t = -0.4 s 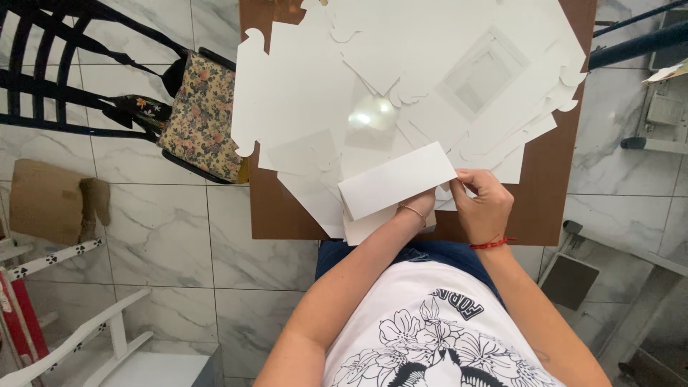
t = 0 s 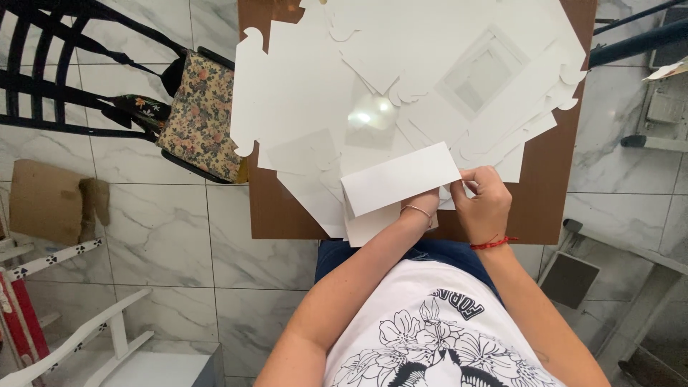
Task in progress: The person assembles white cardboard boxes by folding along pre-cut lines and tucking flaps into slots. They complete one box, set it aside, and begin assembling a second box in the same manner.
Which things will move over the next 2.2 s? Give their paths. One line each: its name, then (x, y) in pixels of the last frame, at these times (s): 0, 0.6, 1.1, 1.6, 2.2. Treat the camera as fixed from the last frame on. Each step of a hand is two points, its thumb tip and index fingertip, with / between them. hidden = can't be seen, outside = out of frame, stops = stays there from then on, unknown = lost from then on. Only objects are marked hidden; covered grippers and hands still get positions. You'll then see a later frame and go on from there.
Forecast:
white cardboard window box: (399, 191) (398, 184) (402, 198) (395, 189) (388, 181)
left hand: (394, 194)/(396, 183) (434, 212)/(433, 198) (380, 224)/(372, 199) (342, 186)/(362, 176) (333, 207)/(353, 189)
right hand: (453, 176)/(457, 178) (454, 178)/(462, 171) (458, 205)/(448, 152) (451, 215)/(431, 186) (426, 219)/(409, 205)

